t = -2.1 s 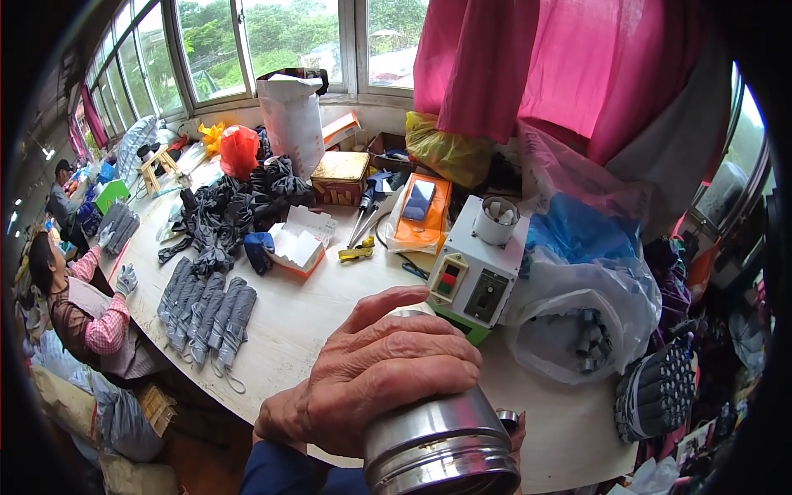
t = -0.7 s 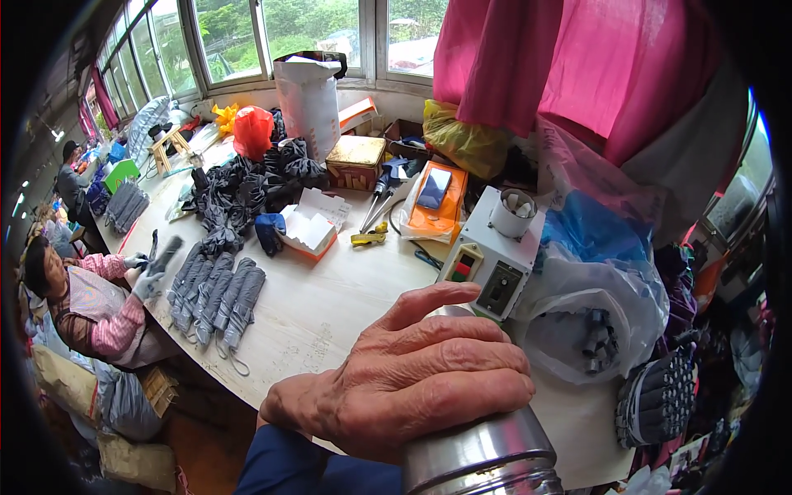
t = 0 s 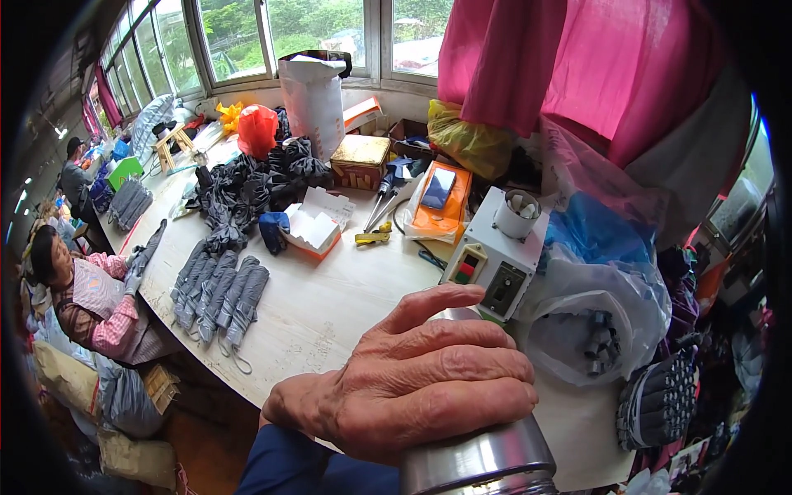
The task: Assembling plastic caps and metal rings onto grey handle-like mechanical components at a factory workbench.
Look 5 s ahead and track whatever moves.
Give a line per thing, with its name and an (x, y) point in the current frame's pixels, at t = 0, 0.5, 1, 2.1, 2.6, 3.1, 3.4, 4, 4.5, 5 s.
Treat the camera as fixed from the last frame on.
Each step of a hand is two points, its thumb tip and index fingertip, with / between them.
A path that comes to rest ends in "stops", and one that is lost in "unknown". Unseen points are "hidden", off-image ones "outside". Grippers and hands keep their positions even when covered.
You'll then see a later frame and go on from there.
steel thermos bottle: (470, 415) (470, 416) (474, 415) (472, 406) (471, 409) (468, 415) (469, 419) (475, 437) (478, 442) (481, 448)
left hand: (495, 438)/(537, 388) (491, 438)/(534, 390) (502, 425)/(524, 397) (491, 436)/(537, 395) (491, 438)/(538, 402) (493, 445)/(540, 413) (497, 453)/(547, 422) (513, 477)/(524, 452) unknown

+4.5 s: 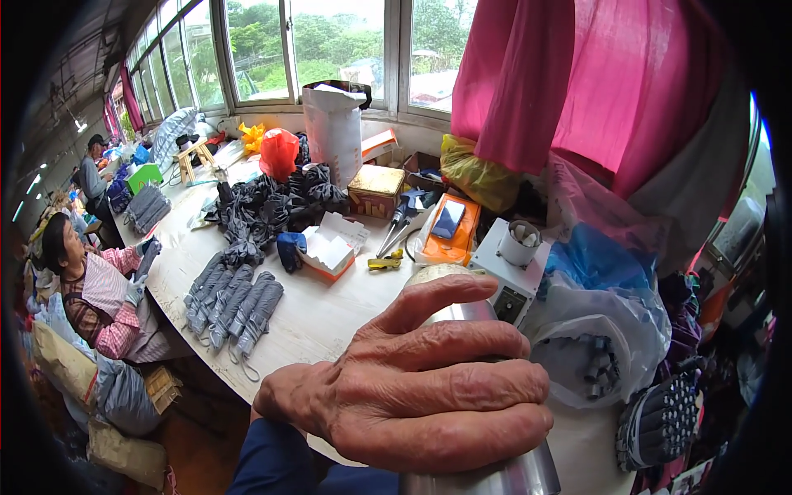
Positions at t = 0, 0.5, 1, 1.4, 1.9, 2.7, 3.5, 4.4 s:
steel thermos bottle: (471, 401) (474, 400) (481, 390) (486, 378) (486, 384) (473, 369) (460, 372) (465, 366)

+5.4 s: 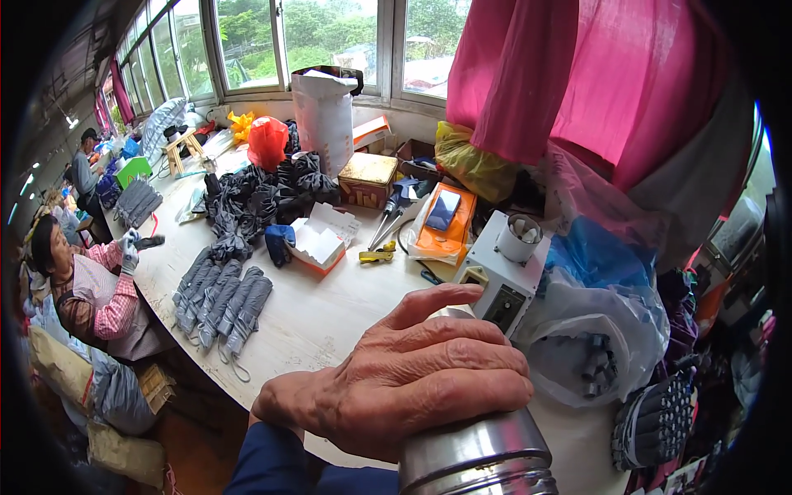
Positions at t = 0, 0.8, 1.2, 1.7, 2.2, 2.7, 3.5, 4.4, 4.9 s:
steel thermos bottle: (468, 418) (471, 416) (467, 409) (469, 439) (497, 428) (448, 412) (424, 403) (412, 390) (415, 391)
steel thermos lid: hidden hidden hidden hidden hidden hidden (499, 403) (422, 376) (407, 369)
left hand: (481, 444)/(530, 387) (501, 434)/(526, 411) (495, 450)/(526, 431) (510, 474)/(547, 463) (535, 474)/(573, 455) unknown

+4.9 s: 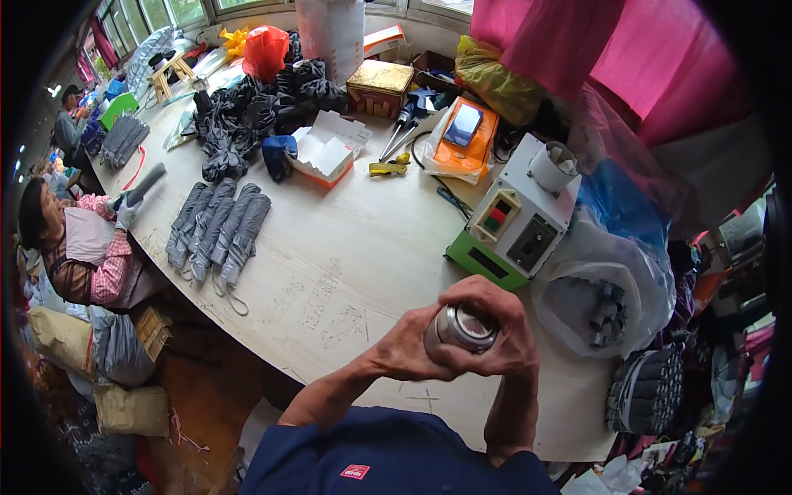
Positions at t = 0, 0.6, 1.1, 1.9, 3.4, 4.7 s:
steel thermos bottle: (445, 334) (436, 369) (409, 276) (414, 163) (418, 171) (418, 171)
steel thermos lid: (470, 325) (455, 356) (415, 261) (418, 148) stops
bundle of grey folded umbrellas: (646, 391) (646, 391) (646, 391) (646, 391) (646, 393) (566, 421)
white fabric tie strap: (625, 390) (625, 390) (625, 390) (625, 390) (620, 393) (590, 419)
left hand: (462, 373)/(471, 332) (442, 388)/(457, 350) (428, 292)/(412, 265) (432, 177)/(412, 157) (530, 403)/(528, 386) (587, 378)/(583, 362)
right hand: (441, 364)/(440, 306) (445, 374)/(436, 320) (434, 338)/(460, 307) (463, 385)/(474, 365) (676, 388)/(681, 383) (618, 453)/(627, 453)

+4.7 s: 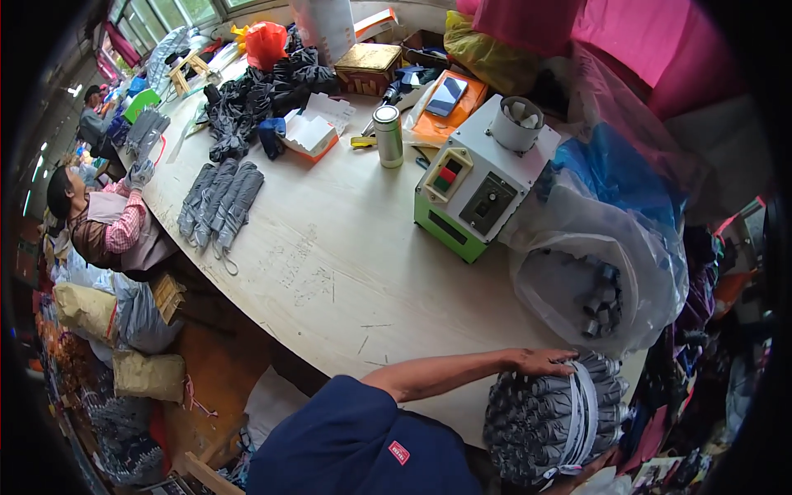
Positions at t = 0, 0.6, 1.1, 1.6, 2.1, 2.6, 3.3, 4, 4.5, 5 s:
bundle of grey folded umbrellas: (552, 418) (512, 375) (500, 371) (511, 367) (500, 357) stops
white fabric tie strap: (579, 421) (510, 385) (496, 384) (515, 380) (518, 376) (516, 385) (509, 380) (534, 377) (505, 371) (457, 342)
left hand: (569, 369)/(572, 351) (460, 339)/(471, 329) (453, 331)/(464, 328) (472, 360)/(483, 325) (493, 386)/(496, 373) (499, 385)/(509, 375) (509, 365)/(489, 374) (551, 354)/(536, 368) (467, 221)/(465, 237) (370, 294)/(362, 248)
right hand: (606, 467)/(616, 469) (587, 412)/(578, 392) (567, 390)/(563, 374) (565, 368)/(557, 369) (542, 363)/(541, 375) (550, 367)/(545, 378) (541, 373)/(535, 381) (564, 362)/(559, 362) (550, 393)/(552, 392) (501, 432)/(502, 433)

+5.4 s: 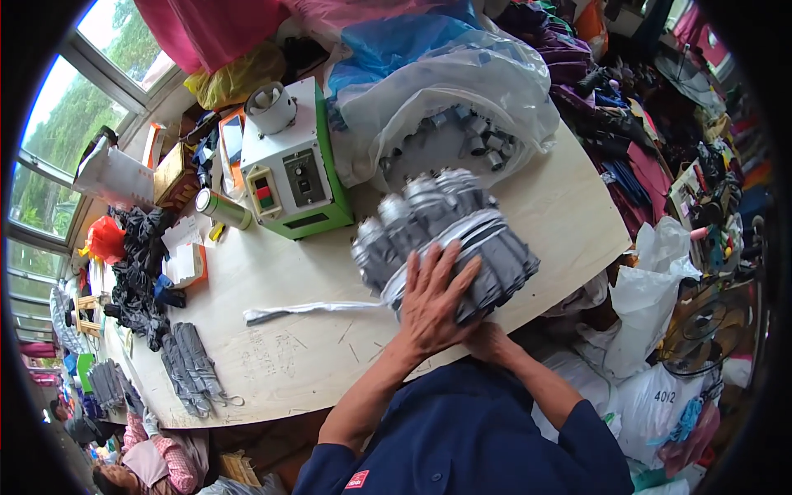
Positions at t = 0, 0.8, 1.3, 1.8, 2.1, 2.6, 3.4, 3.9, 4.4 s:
bundle of grey folded umbrellas: (445, 250) (474, 243) (472, 252) (479, 245) (483, 244) (483, 241) stops
white fabric tie strap: (402, 282) (493, 392) (515, 314) (498, 302) (504, 350) (444, 344) (455, 318) (509, 320) (474, 298)
left hand: (480, 314)/(475, 261) (554, 255)/(547, 211) (509, 196)/(527, 200) (522, 233)/(521, 210) (528, 252)/(527, 217) (552, 222)/(539, 192) (559, 209)/(542, 187) (556, 215)/(539, 191) (556, 233)/(541, 193)
right hand: (462, 336)/(460, 325) (514, 483)/(512, 472) (606, 347)/(608, 346) (570, 279)/(567, 295) (532, 388)/(533, 392) (479, 468)/(483, 467) (441, 359)/(448, 366) (508, 396)/(497, 404) (459, 339)/(464, 336)

